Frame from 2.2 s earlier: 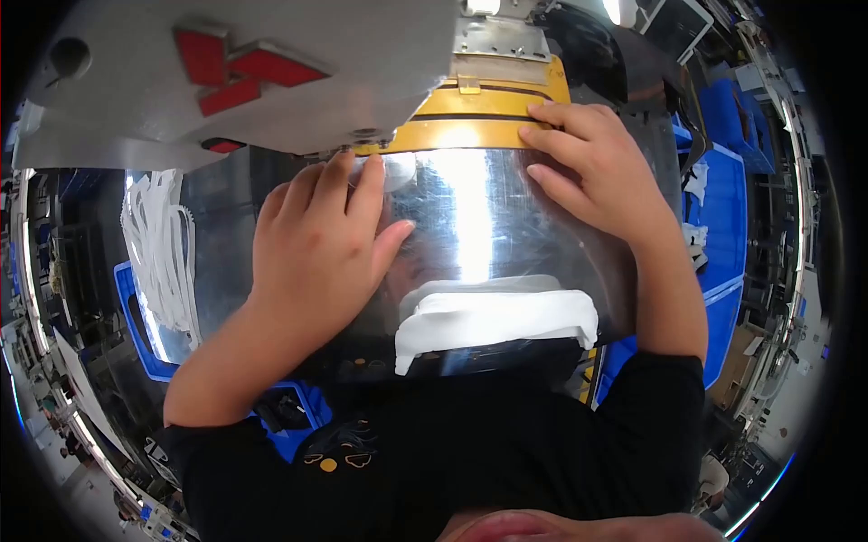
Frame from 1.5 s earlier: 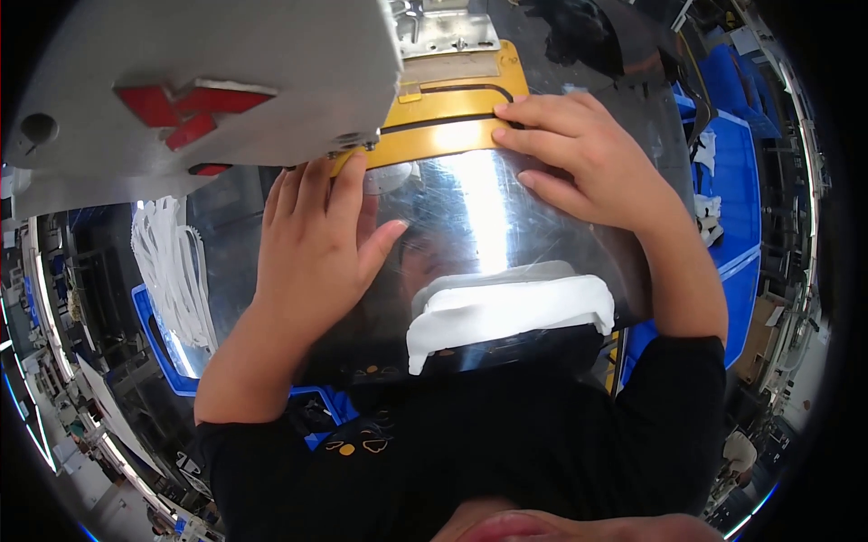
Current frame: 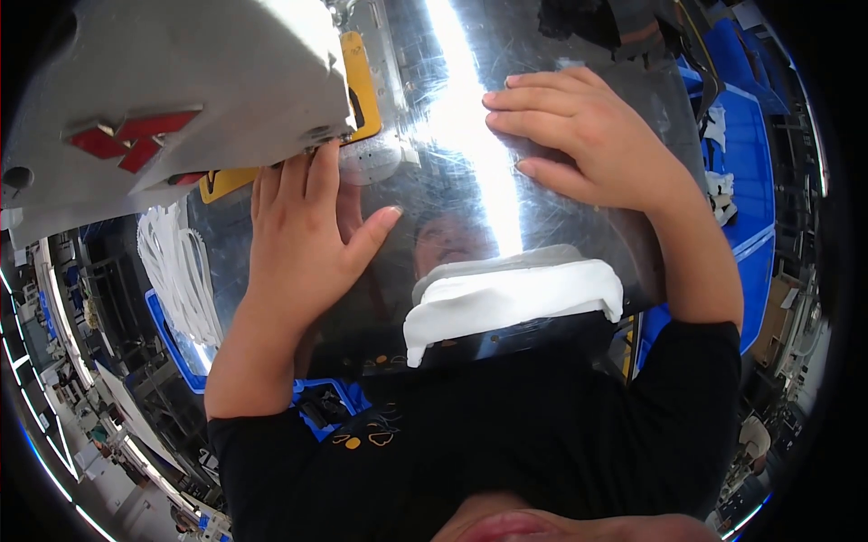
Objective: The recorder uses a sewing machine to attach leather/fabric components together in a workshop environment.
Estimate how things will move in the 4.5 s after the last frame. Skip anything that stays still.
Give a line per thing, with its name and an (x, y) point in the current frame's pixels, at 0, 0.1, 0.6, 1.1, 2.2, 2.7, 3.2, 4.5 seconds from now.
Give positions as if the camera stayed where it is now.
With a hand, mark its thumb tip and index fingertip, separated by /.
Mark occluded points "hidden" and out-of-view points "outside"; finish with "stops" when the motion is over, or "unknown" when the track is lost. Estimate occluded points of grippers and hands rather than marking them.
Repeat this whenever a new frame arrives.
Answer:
yellow hinged sewing template: (339, 122) (346, 122) (345, 121) (326, 145) (370, 141) (361, 143) (440, 130) (472, 89)
left hand: (377, 210)/(329, 136) (378, 211)/(331, 136) (377, 211)/(325, 138) (381, 218)/(326, 146) (407, 238)/(372, 168) (403, 234)/(364, 166) (406, 234)/(366, 169) (399, 232)/(364, 176)

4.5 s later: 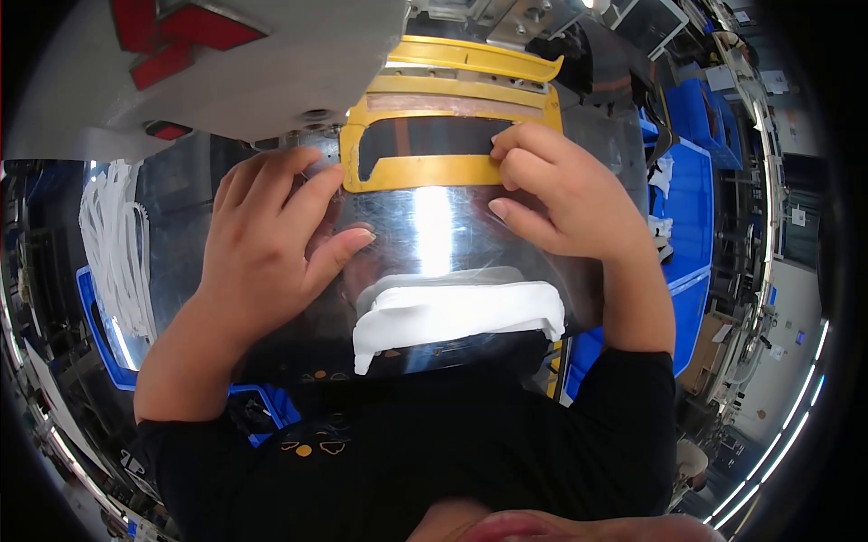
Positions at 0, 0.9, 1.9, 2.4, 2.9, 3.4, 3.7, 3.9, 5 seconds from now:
black leather piece with white backing: (437, 137) (470, 141) (78, 322) hidden hidden hidden hidden hidden hidden
thin white notched strip: hidden hidden hidden (155, 252) (197, 261) (256, 278) (450, 192) (459, 142) (452, 140)
left hand: (354, 236)/(327, 174) (362, 215)/(327, 137) (86, 355)/(90, 355) (153, 314)/(144, 317) (229, 362)/(202, 346) (210, 335)/(203, 323) (314, 207)/(313, 171) (324, 167)/(319, 137) (361, 220)/(354, 157)
right hand: (497, 206)/(521, 184) (580, 165)/(595, 145) (525, 166)/(516, 138) (514, 173)/(506, 150) (501, 190)/(494, 172) (503, 202)/(494, 164) (523, 227)/(485, 149) (526, 192)/(511, 162) (526, 151)/(562, 144)

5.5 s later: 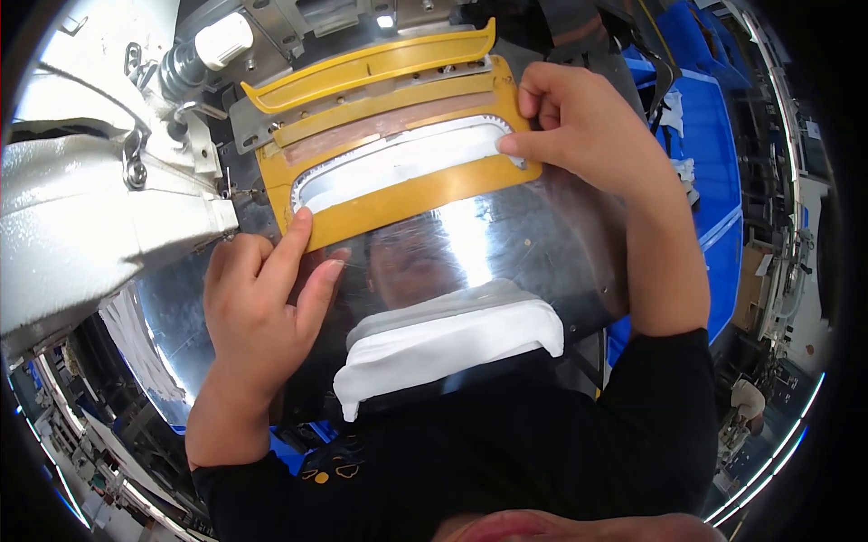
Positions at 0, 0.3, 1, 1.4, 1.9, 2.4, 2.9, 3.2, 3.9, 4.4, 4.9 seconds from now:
thin white notched strip: (400, 157) (401, 156) (364, 169) (382, 164) (384, 160) (376, 163) (379, 162) (370, 167) (381, 168) stops
wide white fabric piece: (450, 344) (450, 344) (450, 344) (450, 344) (450, 344) (450, 344) (450, 344) (450, 344) (448, 337) (432, 383) (430, 265)
left hand: (327, 269)/(305, 218) (326, 268)/(305, 221) (336, 259)/(315, 213) (372, 254)/(327, 179) (378, 252)/(328, 177) (380, 251)/(327, 175) (377, 247)/(330, 173) (363, 243)/(324, 172) (394, 333)/(370, 324) (394, 397)/(368, 383) (337, 331)/(338, 322)
right hand: (506, 140)/(541, 119) (506, 138)/(541, 120) (453, 210)/(443, 190) (454, 178)/(439, 142) (448, 181)/(438, 143) (434, 190)/(419, 151) (430, 182)/(421, 140) (432, 177)/(414, 136) (427, 255)/(404, 201) (477, 385)/(460, 350) (522, 241)/(519, 236)

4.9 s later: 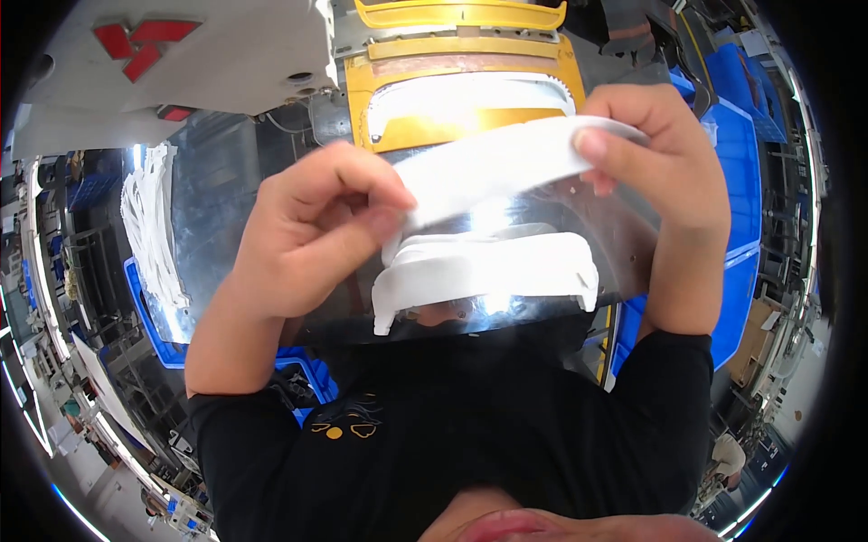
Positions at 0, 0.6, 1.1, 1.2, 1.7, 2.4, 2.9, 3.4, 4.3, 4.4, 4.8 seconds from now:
wide white fabric piece: (502, 163) (474, 89) (471, 95) (472, 96) (473, 98) (473, 99) (468, 98) (466, 97) (470, 99) (467, 99) (472, 93)
left hand: (397, 214)/(402, 202) (370, 142)/(380, 110) (370, 160)/(370, 113) (372, 165)/(370, 109) (375, 192)/(370, 128) (354, 172)/(366, 130) (406, 185)/(402, 111) (430, 185)/(422, 108) (374, 201)/(356, 143) (377, 198)/(358, 144) (396, 190)/(379, 143)
right hand: (580, 161)/(573, 170) (543, 86)/(570, 100) (540, 93)/(570, 105) (539, 93)/(570, 107) (544, 93)/(580, 109) (560, 104)/(582, 108) (534, 136)/(517, 107) (532, 129)/(513, 101) (588, 116)/(574, 103) (611, 54)/(603, 45) outside

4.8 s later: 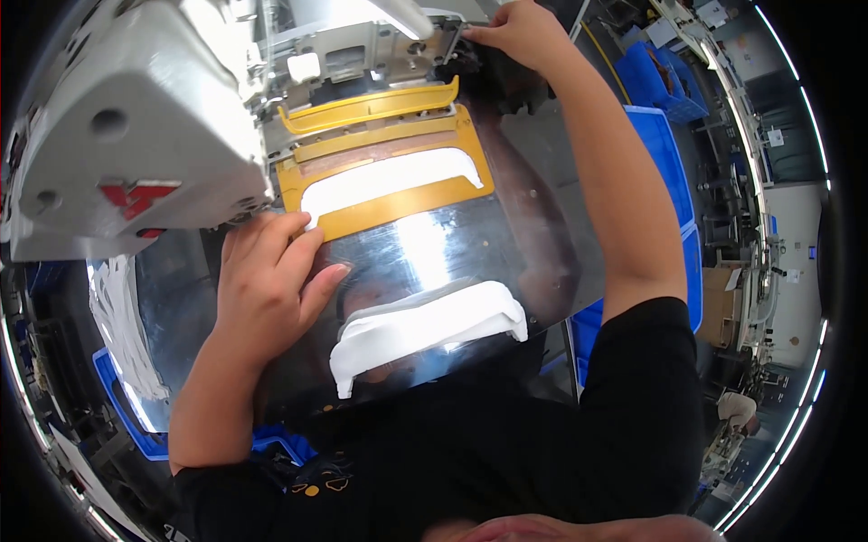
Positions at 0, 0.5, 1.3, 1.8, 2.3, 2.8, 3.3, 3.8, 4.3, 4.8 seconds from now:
black leather piece: hidden (487, 16) (361, 184) (361, 182) (352, 186) (352, 185) (383, 177) (389, 179) stops
left hand: (336, 272)/(315, 234) (343, 265)/(322, 231) (364, 286)/(341, 250) (360, 285)/(327, 221) (355, 281)/(323, 224) (348, 275)/(324, 225) (328, 271)/(320, 230) (315, 280)/(307, 235) (309, 279)/(300, 234) (308, 276)/(296, 239)
right hand: (476, 34)/(503, 38) (481, 27)/(493, 12) (374, 181)/(379, 166) (369, 182)/(385, 169) (331, 191)/(347, 176) (333, 188)/(343, 173) (413, 157)/(447, 151) (444, 157)/(475, 162) (461, 170)/(498, 177) (507, 185)/(475, 178)

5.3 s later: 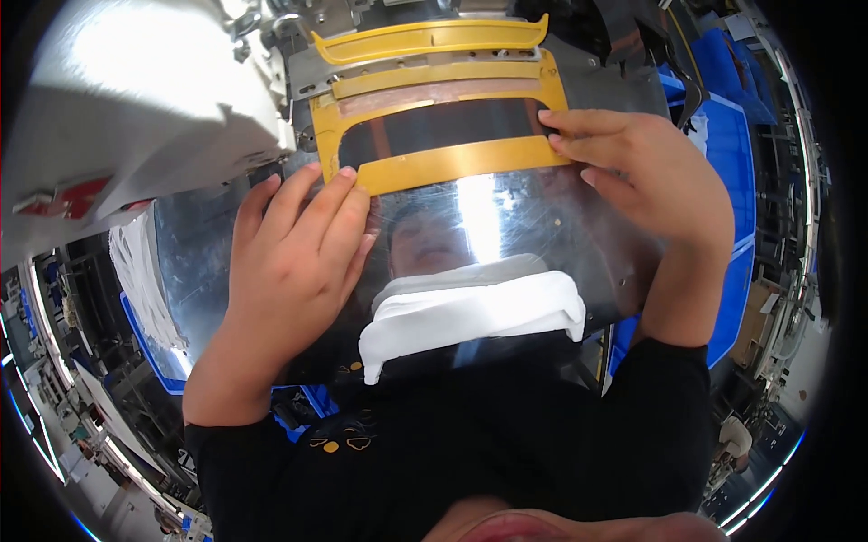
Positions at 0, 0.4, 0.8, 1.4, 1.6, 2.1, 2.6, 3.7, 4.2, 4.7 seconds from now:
yellow hinged sewing template: (438, 108) (448, 116) (449, 125) (355, 137) (354, 139) (362, 139) (406, 132) (422, 79) (410, 91) (380, 104)
left hand: (358, 234)/(358, 193) (373, 221)/(361, 190) (379, 228)/(365, 202) (388, 226)/(374, 170) (388, 226)/(372, 170) (390, 231)/(374, 170) (405, 246)/(404, 179) (382, 235)/(358, 159) (339, 238)/(311, 165) (325, 221)/(297, 153)
right hand: (589, 161)/(561, 141) (652, 14)/(624, 52) (623, 19)/(591, 67) (593, 30)/(571, 81) (578, 41)/(562, 89) (513, 145)/(516, 126) (491, 202)/(477, 166) (508, 138)/(492, 97) (501, 148)/(487, 110) (494, 147)/(479, 113)

